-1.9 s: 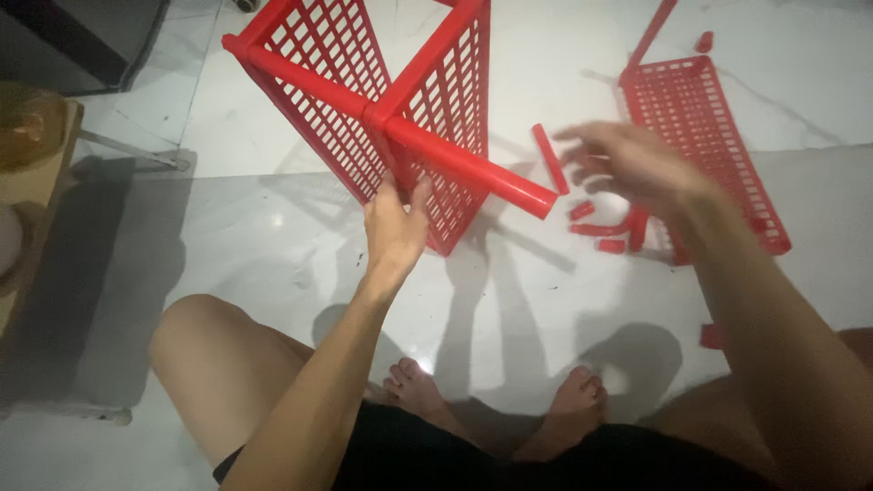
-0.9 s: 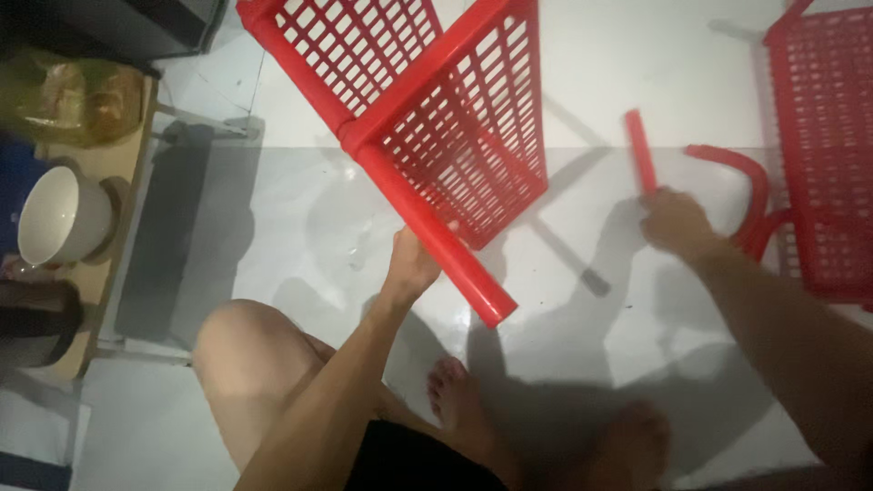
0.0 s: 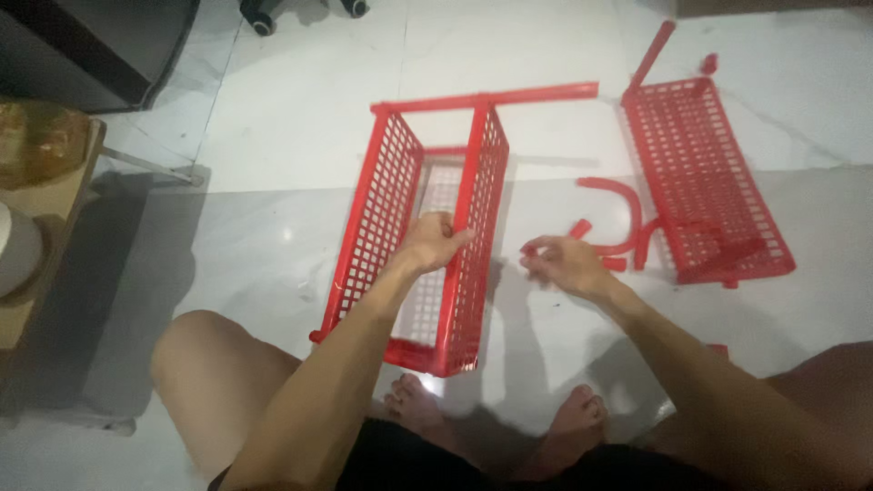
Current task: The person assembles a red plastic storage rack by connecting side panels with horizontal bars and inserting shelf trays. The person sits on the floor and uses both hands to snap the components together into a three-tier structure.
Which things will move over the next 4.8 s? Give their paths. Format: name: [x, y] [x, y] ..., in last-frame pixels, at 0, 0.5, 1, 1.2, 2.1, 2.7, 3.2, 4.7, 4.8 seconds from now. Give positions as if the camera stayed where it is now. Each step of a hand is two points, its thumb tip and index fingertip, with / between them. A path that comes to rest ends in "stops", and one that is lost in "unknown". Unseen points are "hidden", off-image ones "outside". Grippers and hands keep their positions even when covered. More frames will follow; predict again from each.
red plastic rack frame: [423, 232] [441, 228] [441, 227] [434, 231] [413, 217] [417, 216] [417, 216] [417, 185] [413, 180]
straight red plastic tube: [533, 254] [497, 261] [547, 263] [540, 260] [528, 273] [529, 271] [539, 277] [547, 202] [547, 189]
left hand: [473, 232]/[457, 238] [472, 196]/[471, 201] [489, 303]/[485, 281] [494, 317]/[485, 279] [473, 283]/[440, 280] [475, 284]/[438, 274] [475, 291]/[441, 280] [473, 294]/[460, 276] [475, 290]/[461, 277]
right hand: [523, 260]/[526, 252] [472, 282]/[499, 239] [495, 247]/[521, 227] [495, 240]/[512, 223] [492, 277]/[496, 271] [487, 272]/[490, 269] [477, 280]/[472, 263] [522, 216]/[539, 193] [535, 208]/[551, 181]

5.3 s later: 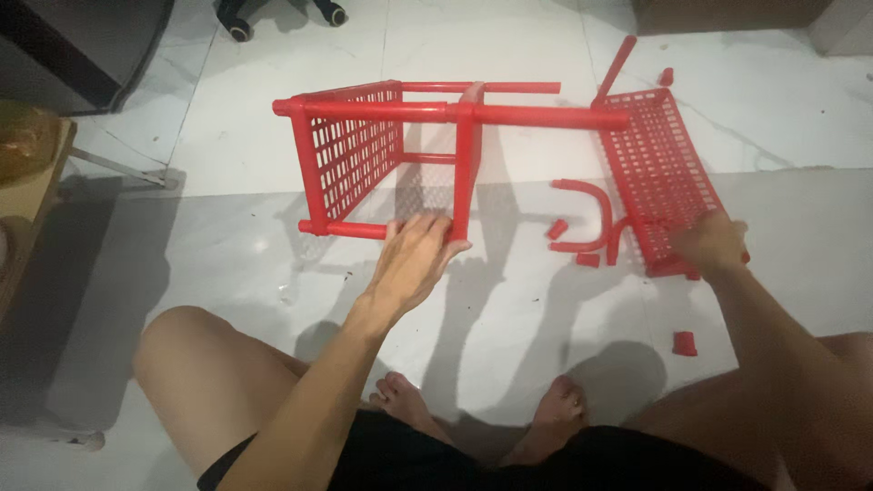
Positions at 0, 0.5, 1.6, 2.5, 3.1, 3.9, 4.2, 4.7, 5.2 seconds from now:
red plastic rack frame: [396, 157] [388, 145] [382, 152] [380, 152] [376, 152] [379, 152] [381, 151] [376, 155] [381, 167]
straight red plastic tube: [552, 117] [548, 84] [548, 89] [543, 81] [542, 81] [547, 80] [551, 78] [545, 84] [552, 101]
straight red plastic tube: [685, 255] [628, 266] [611, 300] [531, 240] [515, 249] [525, 234] [524, 229] [521, 233] [524, 246]
red lattice shelf tray with post: [664, 177] [638, 198] [620, 232] [621, 257] stops
left hand: [467, 247]/[449, 229] [469, 230]/[452, 215] [468, 242]/[451, 224] [463, 241]/[440, 214] [457, 244]/[433, 221] [459, 243]/[432, 222] [463, 240]/[434, 220] [461, 246]/[432, 228] [466, 260]/[439, 236]
right hand: [680, 235]/[694, 235] [635, 249]/[643, 256] [578, 320]/[582, 312] [511, 245]/[516, 239] [480, 246]/[477, 221] [481, 243]/[476, 217] [483, 234]/[483, 222] [476, 237]/[483, 244] [472, 251]/[483, 245]

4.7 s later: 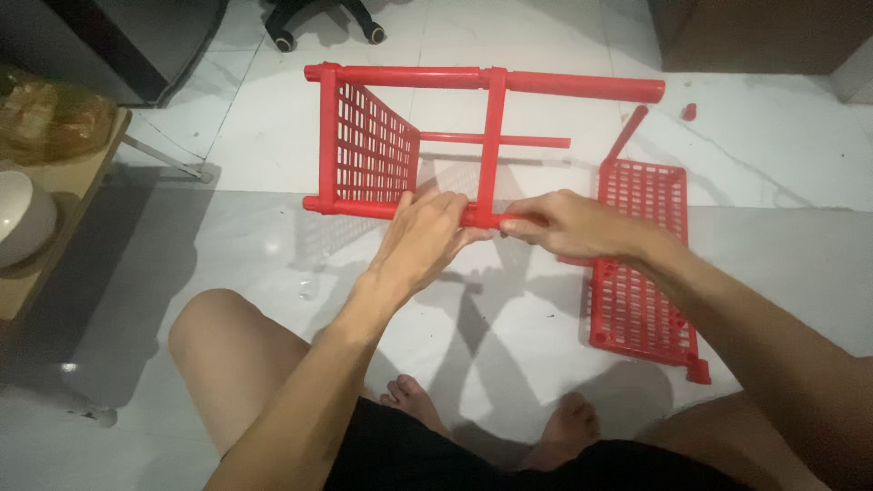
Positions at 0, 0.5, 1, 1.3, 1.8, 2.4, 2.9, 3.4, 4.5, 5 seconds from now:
red plastic rack frame: [416, 142] [420, 155] [415, 119] [415, 108] [408, 110] [409, 104] [413, 114] [416, 119] [431, 137] [442, 129]
straight red plastic tube: [584, 86] [589, 103] [582, 50] [589, 29] hidden hidden [575, 26] [577, 28] [590, 83] [602, 91]
straight red plastic tube: [550, 224] [551, 237] [556, 191] [583, 159] [567, 115] [574, 106] [567, 128] [566, 141] [540, 190] [530, 191]
red lattice shelf tray with post: [642, 259] [642, 259] [642, 259] [642, 259] [642, 259] [649, 256] [655, 220] [645, 190] [629, 196] [624, 218]
left hand: [488, 235]/[462, 217] [492, 249]/[467, 225] [484, 200]/[460, 173] [497, 168]/[475, 145] [467, 143]/[452, 86] [464, 143]/[457, 78] [478, 146]/[443, 97] [480, 161]/[457, 115] [460, 172]/[471, 133] [564, 236]/[575, 192]
right hand: [504, 227]/[509, 237] [498, 241]/[508, 239] [567, 216]/[577, 192] [611, 169]/[612, 154] [596, 227]/[591, 244] [590, 342]/[596, 325] [600, 309]/[604, 279] [639, 226]/[657, 198] [714, 93]/[699, 89] [693, 114]/[678, 133]

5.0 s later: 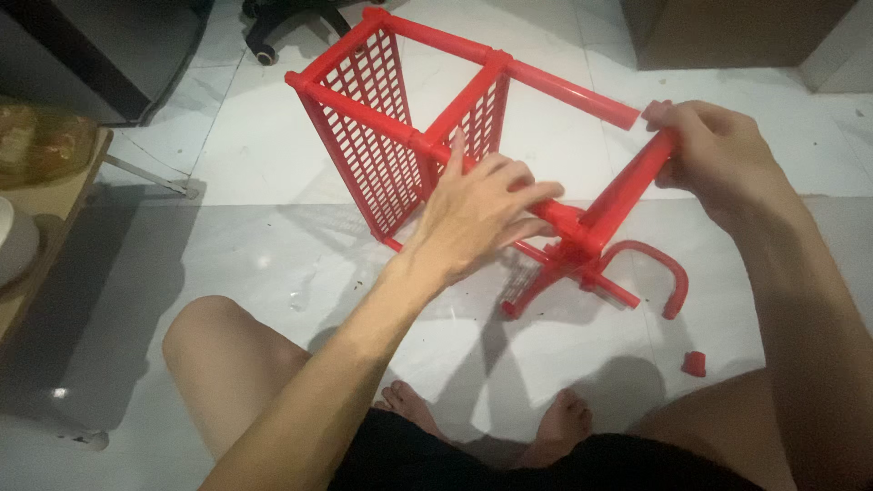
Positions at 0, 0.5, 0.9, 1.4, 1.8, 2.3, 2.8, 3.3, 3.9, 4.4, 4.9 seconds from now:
red plastic rack frame: [423, 136] [412, 142] [412, 146] [382, 166] [369, 182] [366, 182] [368, 181] [372, 178] stops
straight red plastic tube: [573, 93] [551, 85] [548, 84] [499, 83] [473, 92] [469, 92] [472, 90] [471, 89] [460, 85] [442, 75] [439, 74]
straight red plastic tube: [511, 192] [506, 184] [501, 192] [484, 193] [471, 196] [462, 193] [465, 193] [465, 189] [454, 189] [441, 172] [439, 172]
red lattice shelf tray with post: [600, 211] [590, 205] [590, 200] [564, 175] [545, 175] [549, 175] [548, 170] [550, 173] [548, 164] [538, 152] [542, 150]
left hand: [546, 234]/[554, 190] [554, 217]/[561, 185] [582, 266]/[582, 205] [573, 212]/[572, 197] [551, 213]/[545, 199] [546, 209]/[535, 183] [550, 203]/[541, 175] [498, 202]/[488, 190] [490, 198]/[484, 195] [473, 184]/[465, 180] [481, 159]/[471, 167]
right hand: [660, 112]/[648, 130] [630, 96]/[623, 105] [633, 90]/[626, 93] [584, 138]/[582, 104] [551, 226]/[544, 173] [569, 210]/[569, 178] [557, 217]/[554, 183] [542, 228]/[566, 122] [542, 214]/[580, 104] [524, 195]/[555, 89] [527, 189]/[557, 88]

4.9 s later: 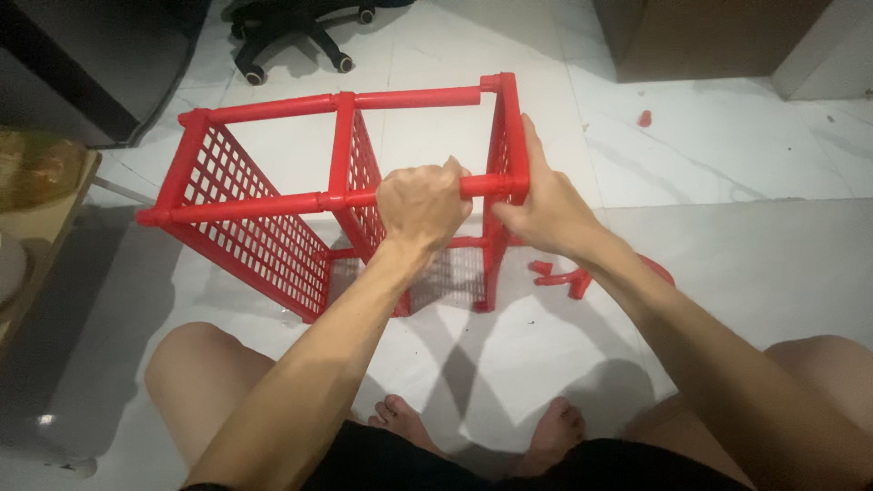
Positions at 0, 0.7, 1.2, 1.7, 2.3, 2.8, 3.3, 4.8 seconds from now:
red plastic rack frame: [352, 194] [352, 196] [353, 200] [355, 205] [353, 212] [355, 218] [355, 210] [410, 191]
straight red plastic tube: [416, 98] [420, 102] [422, 103] [415, 111] [409, 115] [412, 120] [417, 108] [281, 118]
straight red plastic tube: [419, 192] [425, 193] [423, 201] [429, 214] [426, 225] [422, 229] [429, 214] [245, 142]
red lattice shelf tray with post: [505, 180] [509, 185] [511, 189] [510, 195] [509, 198] [508, 202] [510, 192] [430, 78]
left hand: [460, 179]/[450, 187] [458, 202]/[447, 201] [486, 186]/[471, 160] [475, 122]/[480, 99] [492, 113]/[476, 112] [487, 122]/[483, 124] [491, 161]/[463, 141] [259, 128]/[268, 142]
right hand: [505, 208]/[531, 110] [510, 213]/[534, 118] [509, 216]/[535, 117] [504, 231]/[534, 132] [510, 236]/[534, 138] [507, 241]/[525, 138] [515, 218]/[522, 153] [627, 133]/[619, 125]

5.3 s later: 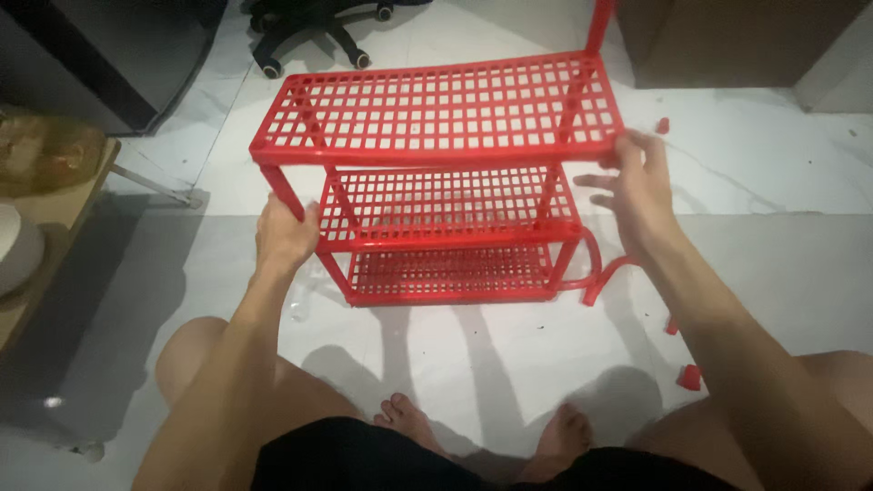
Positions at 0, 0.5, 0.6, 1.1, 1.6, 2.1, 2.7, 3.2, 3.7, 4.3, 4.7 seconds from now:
red plastic rack frame: [439, 198] [437, 207] [437, 208] [433, 205] [431, 203] [431, 200] [429, 202] [425, 202] [420, 201] [413, 201] [413, 199]
straight red plastic tube: [311, 125] [306, 148] [306, 149] [306, 148] [300, 150] [304, 139] [301, 143] [303, 141] [301, 134] stops
straight red plastic tube: [288, 198] [289, 235] [290, 236] [290, 234] [289, 237] [285, 227] [285, 231] [276, 227] [271, 219] stops
red lattice shelf tray with post: [439, 112] [434, 141] [431, 141] [430, 140] [428, 136] [428, 134] [428, 136] [426, 137] [421, 139] [413, 143] [412, 141]
left hand: [315, 199]/[290, 199] [461, 220]/[413, 241] [492, 216]/[461, 199] [487, 185]/[513, 130] [482, 177]/[509, 120] [555, 224]/[549, 212] [537, 156]/[557, 166] [531, 169]/[550, 173] [519, 179]/[531, 188] [510, 185]/[522, 198] [507, 185]/[518, 199]
right hand: [626, 139]/[621, 135] [622, 146]/[603, 149] [621, 145]/[604, 147] [613, 117]/[594, 129] [610, 98]/[585, 108] [612, 106]/[587, 115] [591, 106]/[594, 97] [574, 108]/[558, 119] [607, 86]/[555, 108] [569, 89]/[572, 75] [570, 79]/[579, 74]

